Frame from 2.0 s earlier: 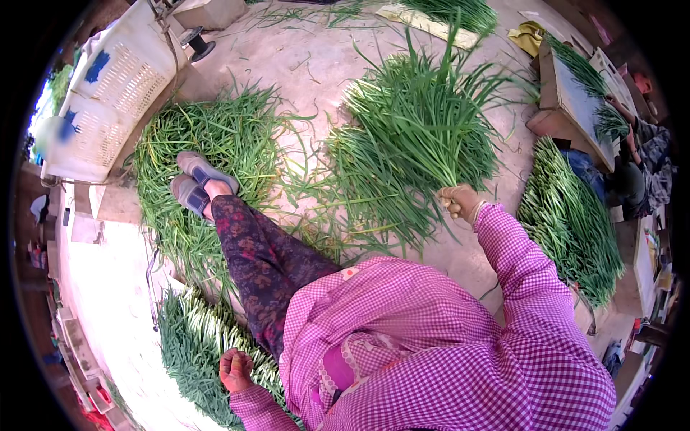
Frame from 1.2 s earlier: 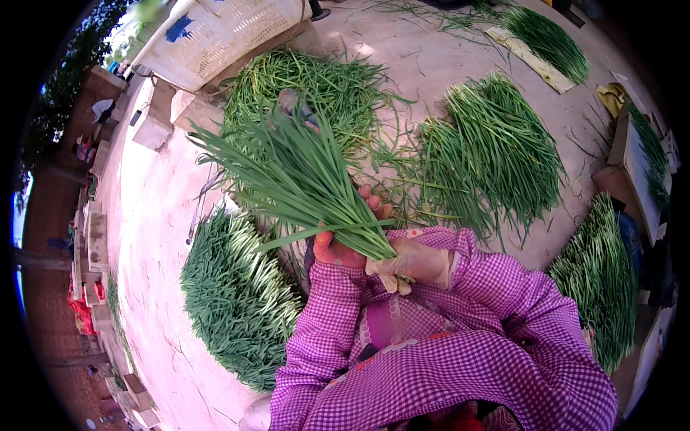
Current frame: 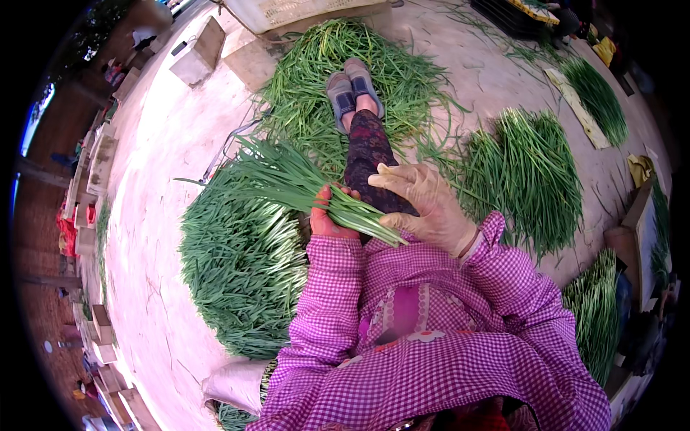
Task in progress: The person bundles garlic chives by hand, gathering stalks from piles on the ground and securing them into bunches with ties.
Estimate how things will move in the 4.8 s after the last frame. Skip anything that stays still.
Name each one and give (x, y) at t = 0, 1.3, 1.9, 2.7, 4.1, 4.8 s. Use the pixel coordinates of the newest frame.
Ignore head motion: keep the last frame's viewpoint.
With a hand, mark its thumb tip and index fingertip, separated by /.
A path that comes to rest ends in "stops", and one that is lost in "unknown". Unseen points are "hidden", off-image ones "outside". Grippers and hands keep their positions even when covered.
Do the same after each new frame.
bunch of garlic chives: (313, 194) (293, 196) (289, 197) (379, 170) (371, 185) (383, 194)
left hand: (323, 187)/(334, 188) (293, 184)/(301, 180) (299, 183)/(306, 181) (366, 240)/(350, 204) (359, 247)/(352, 231) (366, 258)/(368, 245)
right hand: (383, 221)/(377, 179) (373, 217)/(368, 212) (386, 206)/(387, 217) (371, 207)/(359, 191) (439, 189)/(436, 204) (476, 145)/(469, 148)

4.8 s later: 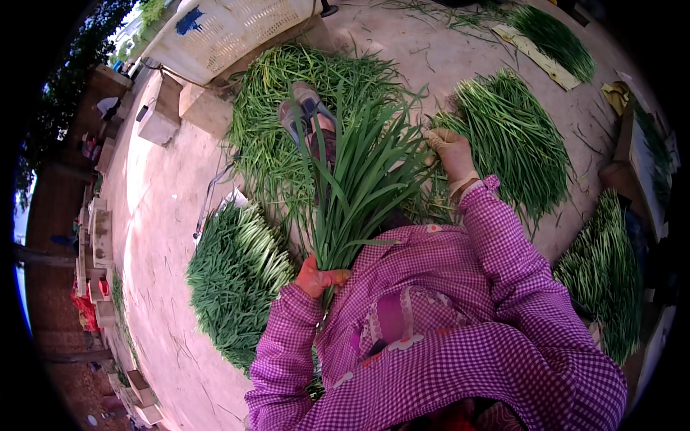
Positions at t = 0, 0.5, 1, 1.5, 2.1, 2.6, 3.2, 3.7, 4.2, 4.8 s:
bunch of garlic chives: (347, 210) (345, 198) (342, 199) (346, 205) (351, 206) (343, 204) (314, 215) (332, 245) (345, 257) (319, 234)
left hand: (347, 275)/(347, 262) (352, 270)/(349, 256) (344, 270)/(337, 252) (345, 275)/(343, 258) (344, 271)/(336, 254) (324, 271)/(311, 249) (268, 263)/(264, 241) (270, 256)/(273, 249) (276, 256)/(281, 253) (258, 253)/(260, 243)
right hand: (426, 133)/(421, 138) (483, 113)/(473, 124) (371, 209)/(379, 225) (384, 183)/(383, 171) (443, 126)/(442, 112) (419, 151)/(417, 154) (447, 133)/(440, 127) (422, 150)/(418, 134) (412, 177)/(405, 190) (374, 232)/(386, 246)

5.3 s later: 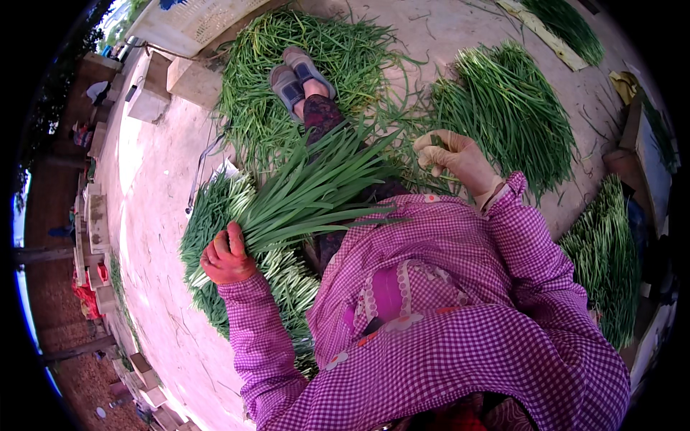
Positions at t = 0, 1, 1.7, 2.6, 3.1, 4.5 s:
bunch of garlic chives: (296, 205) (302, 206) (315, 216) (271, 192) (296, 198) (304, 203)
left hand: (235, 232)/(233, 222) (236, 231)/(235, 224) (248, 231)/(249, 224) (287, 260)/(281, 240) (292, 273)/(297, 251) (295, 279)/(303, 260)
right hand: (426, 144)/(419, 153) (348, 232)/(356, 220) (387, 166)/(391, 158) (413, 131)/(407, 127) (359, 154)/(356, 139) (390, 113)/(385, 102)

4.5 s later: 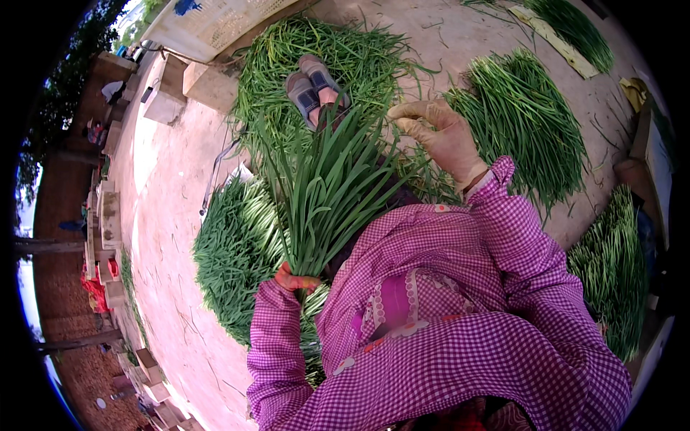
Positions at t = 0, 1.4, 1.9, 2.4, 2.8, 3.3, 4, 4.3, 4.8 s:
bunch of garlic chives: (318, 210) (336, 218) (334, 221) (337, 222) (340, 216) stops
left hand: (306, 284)/(314, 266) (322, 292)/(332, 265) (314, 293)/(325, 275) (313, 293)/(324, 270) (323, 291)/(330, 268) (331, 287)/(335, 268) (328, 291)/(338, 265) (324, 290)/(335, 266) (322, 288)/(332, 270)
right hand: (403, 125)/(398, 114) (412, 128)/(412, 121) (441, 107)/(436, 109) (413, 151)/(412, 155) (466, 98)/(461, 96) (400, 163)/(398, 155) (391, 187)/(385, 179) (439, 126)/(431, 131) (408, 174)/(409, 169)

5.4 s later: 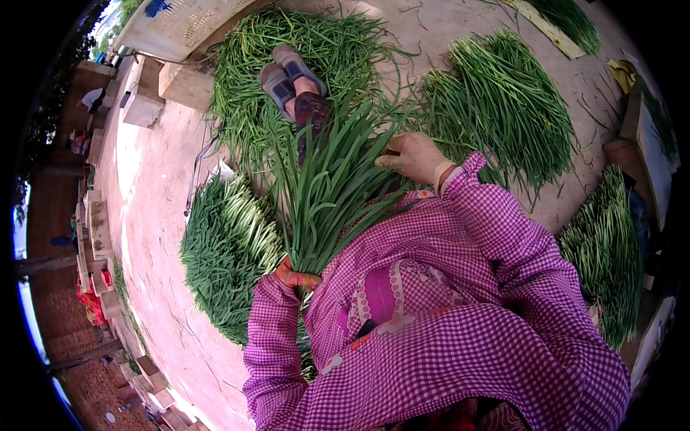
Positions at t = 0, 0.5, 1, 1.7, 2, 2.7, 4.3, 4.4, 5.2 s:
bunch of garlic chives: (326, 207) (317, 204) (328, 195) (306, 223) (318, 197) (306, 115) (312, 192) (311, 193) (320, 204)
left hand: (315, 282)/(318, 260) (316, 274)/(317, 256) (316, 265)/(311, 241) (292, 217)/(296, 201) (304, 199)/(318, 172) (356, 180)/(317, 137) (335, 244)/(337, 211) (334, 243)/(336, 210) (333, 247)/(315, 222)
right hand: (380, 160)/(384, 151) (413, 108)/(410, 108) (382, 140)/(379, 142) (322, 245)/(287, 175) (336, 220)/(323, 196) (294, 141)/(288, 125) (354, 231)/(351, 232) (358, 244)/(354, 246) (331, 183)/(322, 165)

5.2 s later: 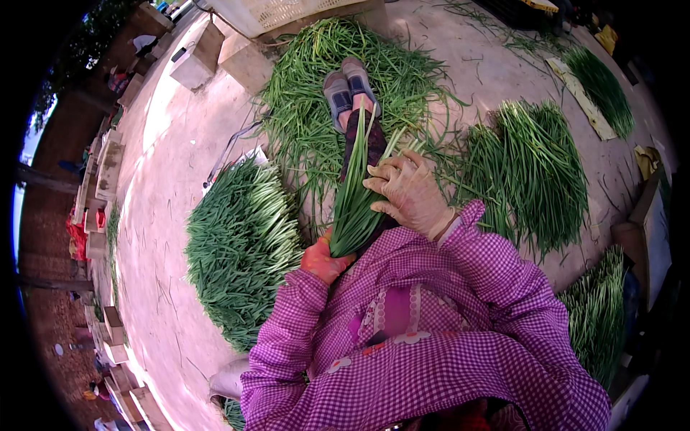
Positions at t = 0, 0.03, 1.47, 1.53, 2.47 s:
bunch of garlic chives: (354, 215) (354, 216) (195, 291) (204, 289) (242, 297)
left hand: (354, 258)/(343, 230) (355, 258)/(343, 230) (197, 280)/(201, 280) (200, 282)/(204, 282) (225, 298)/(230, 292)
right hand: (378, 198)/(374, 179) (376, 202)/(372, 184) (448, 208)/(443, 203) (448, 208)/(443, 203) (454, 212)/(449, 209)

